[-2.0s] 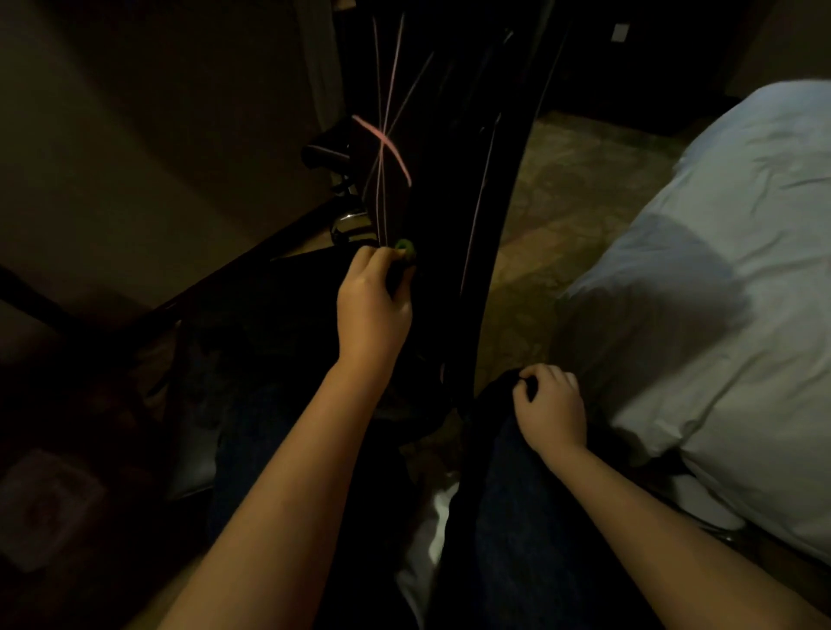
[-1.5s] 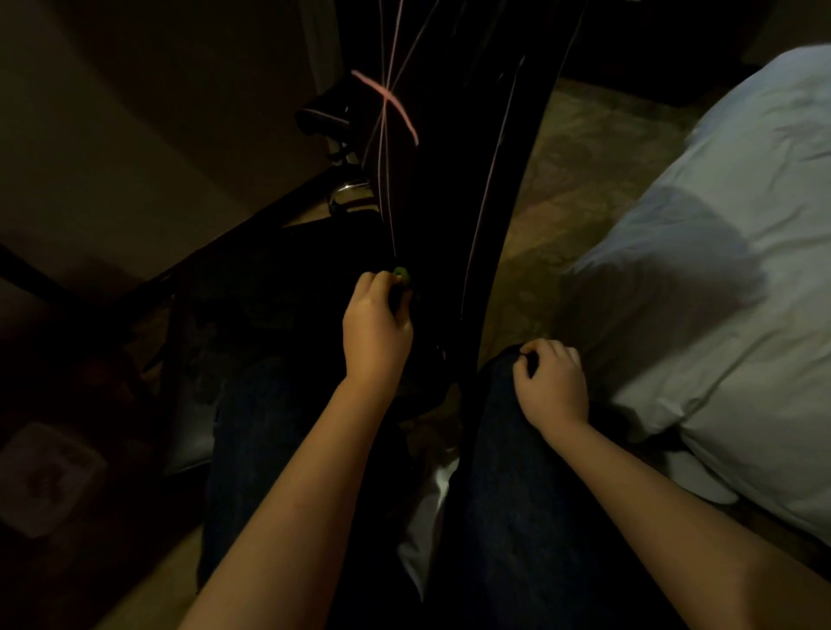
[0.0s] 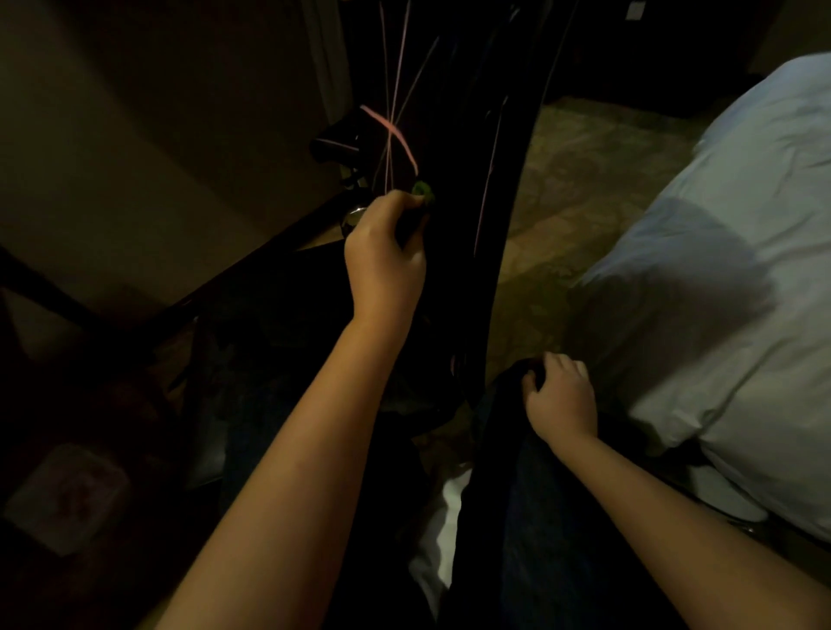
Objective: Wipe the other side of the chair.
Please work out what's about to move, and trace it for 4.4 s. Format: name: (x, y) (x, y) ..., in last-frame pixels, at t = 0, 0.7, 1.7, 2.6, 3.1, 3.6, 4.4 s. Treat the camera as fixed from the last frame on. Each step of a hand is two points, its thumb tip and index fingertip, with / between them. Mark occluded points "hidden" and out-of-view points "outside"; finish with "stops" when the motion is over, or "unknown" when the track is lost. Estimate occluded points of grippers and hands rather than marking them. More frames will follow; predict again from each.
dark green cloth: (417, 205) (416, 197) (431, 323) (421, 199) (412, 259) (419, 317) (447, 342)
left hand: (419, 222)/(422, 206) (416, 214)/(420, 196) (431, 333)/(431, 321) (429, 206)/(419, 197) (419, 270)/(415, 264) (426, 321)/(419, 317) (459, 341)/(454, 339)
right hand: (529, 370)/(537, 366) (531, 371)/(538, 371) (513, 371)/(514, 371) (515, 373)/(521, 381) (517, 373)/(516, 372) stops

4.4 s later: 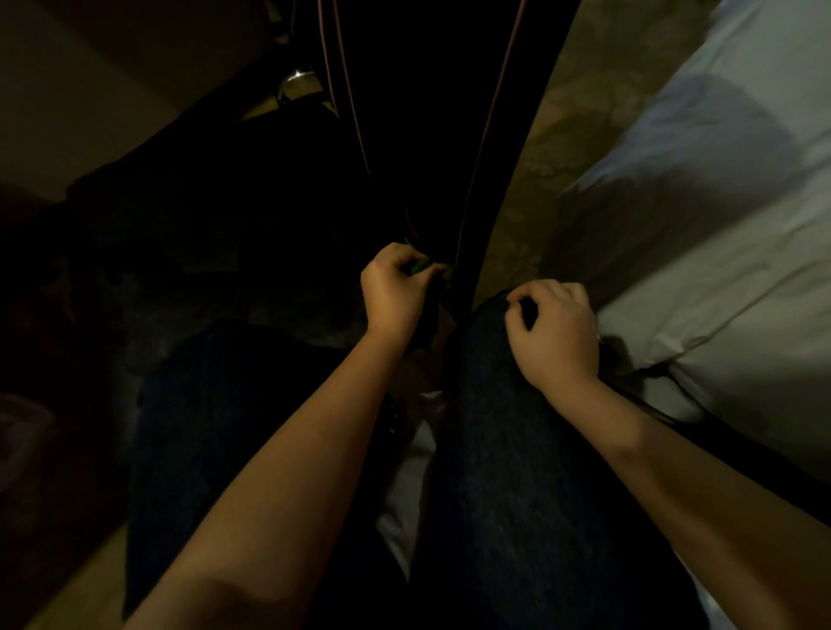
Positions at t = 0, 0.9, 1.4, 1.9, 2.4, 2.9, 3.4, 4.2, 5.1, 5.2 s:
dark green cloth: (421, 268) (372, 223) outside (395, 37) (376, 177) (383, 227) (382, 225) outside (383, 130) (383, 135)
left hand: (437, 267)/(430, 263) (385, 225)/(378, 214) outside (417, 24)/(395, 18) (393, 171)/(380, 164) (396, 219)/(386, 218) (393, 217)/(377, 207) outside (394, 141)/(373, 116) (390, 145)/(372, 127)
right hand: (516, 304)/(511, 304) (517, 305)/(513, 305) (523, 303)/(523, 301) (527, 309)/(532, 319) (529, 306)/(523, 308) stops

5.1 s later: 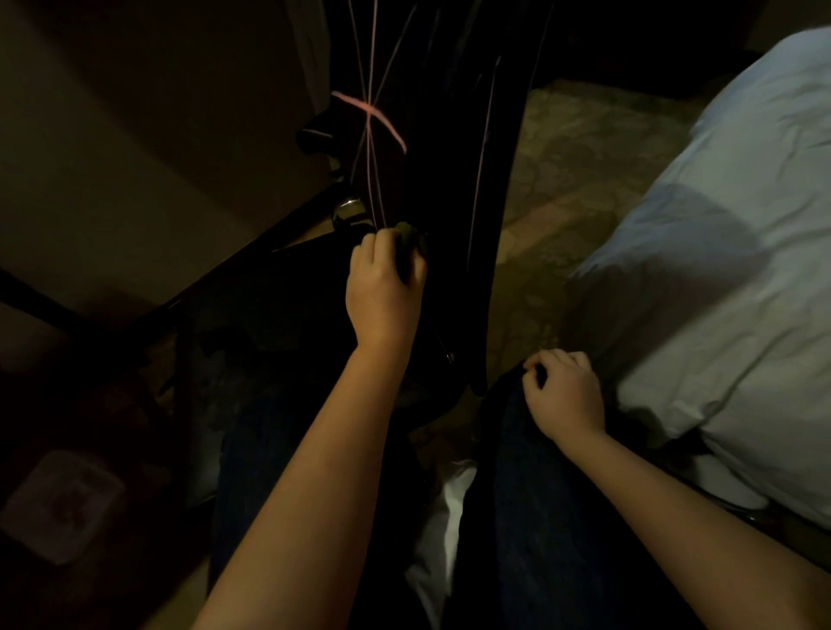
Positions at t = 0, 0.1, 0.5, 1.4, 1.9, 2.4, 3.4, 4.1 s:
dark green cloth: (406, 247) (406, 250) (405, 283) (417, 315) (423, 323) (432, 330) (456, 347) (452, 360)
left hand: (413, 253)/(400, 239) (410, 256)/(399, 245) (410, 288)/(399, 280) (417, 313)/(409, 317) (420, 319)/(414, 323) (428, 327)/(426, 335) (452, 339)/(448, 345) (451, 361)/(446, 348)

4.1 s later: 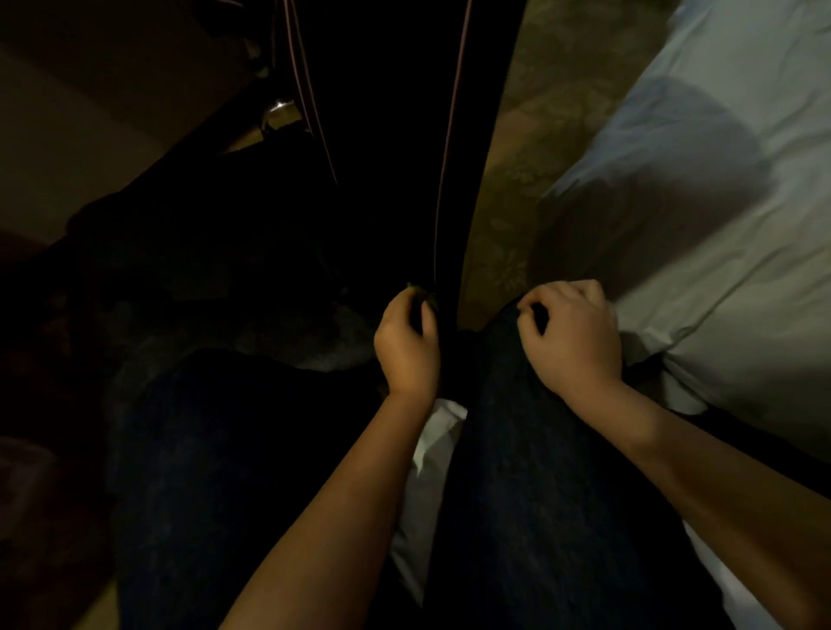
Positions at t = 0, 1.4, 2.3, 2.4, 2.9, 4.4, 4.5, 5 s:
dark green cloth: (421, 303) (423, 304) (412, 284) (412, 280) (426, 289) (437, 304) (442, 314) (451, 359)
left hand: (420, 304)/(413, 289) (433, 323)/(421, 288) (409, 283)/(407, 285) (409, 278)/(408, 277) (434, 291)/(428, 285) (443, 314)/(428, 302) (445, 327)/(438, 323) (440, 345)/(435, 355)
right hand: (526, 309)/(524, 309) (447, 284)/(467, 277) (448, 269)/(465, 263) stops

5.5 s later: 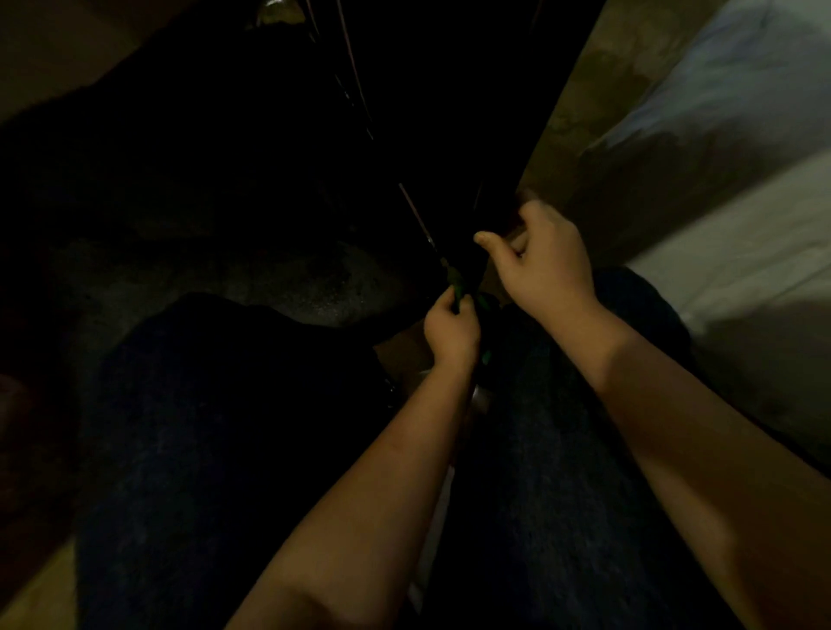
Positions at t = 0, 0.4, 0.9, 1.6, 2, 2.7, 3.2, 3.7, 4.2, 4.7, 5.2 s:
dark green cloth: (465, 296) (456, 285) (446, 252) (463, 204) (468, 202) (453, 241) (445, 255) (490, 195) (572, 26) hidden hidden
left hand: (466, 300)/(460, 286) (460, 293)/(445, 274) (453, 274)/(453, 249) (459, 217)/(461, 182) (491, 209)/(455, 178) (440, 228)/(442, 225) (437, 228)/(433, 225) (480, 125)/(526, 124) outside unknown
right hand: (483, 233)/(500, 224) (482, 229)/(498, 218) (476, 239)/(496, 227) (520, 266)/(516, 245) (567, 285)/(556, 271) (573, 297)/(559, 288) (571, 297)/(555, 286) (560, 301)/(562, 303) (567, 298)/(555, 298) (564, 301)/(549, 296) (557, 297)/(550, 299)

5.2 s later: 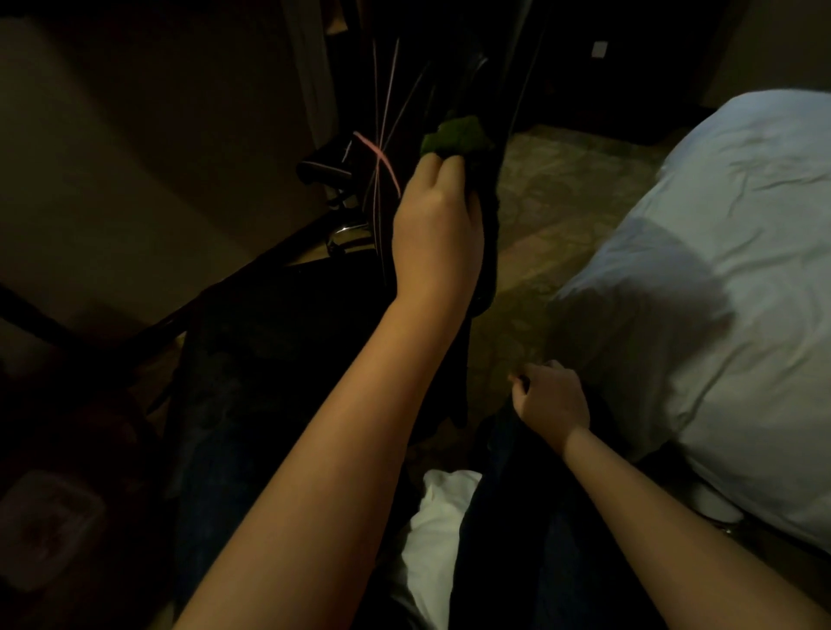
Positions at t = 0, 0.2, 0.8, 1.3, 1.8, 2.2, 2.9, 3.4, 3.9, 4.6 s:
dark green cloth: (464, 156) (455, 176) (453, 294) (450, 361) (426, 333) (451, 254) (454, 280) (451, 331) (440, 303) (453, 115)
left hand: (456, 180)/(457, 174) (447, 216)/(451, 214) (453, 315)/(457, 313) (441, 375)/(446, 373) (443, 317)/(431, 332) (467, 270)/(447, 240) (455, 310)/(445, 278) (450, 357)/(444, 334) (443, 323)/(437, 291) (460, 117)/(442, 100)
right hand: (516, 383)/(514, 385) (514, 384)/(508, 381) (513, 386)/(512, 383) (511, 375)/(502, 375) (512, 377)/(506, 373) (508, 381)/(507, 378) (512, 384)/(513, 383) (509, 379)/(503, 376) (505, 371)/(500, 362) (493, 151)/(504, 163)

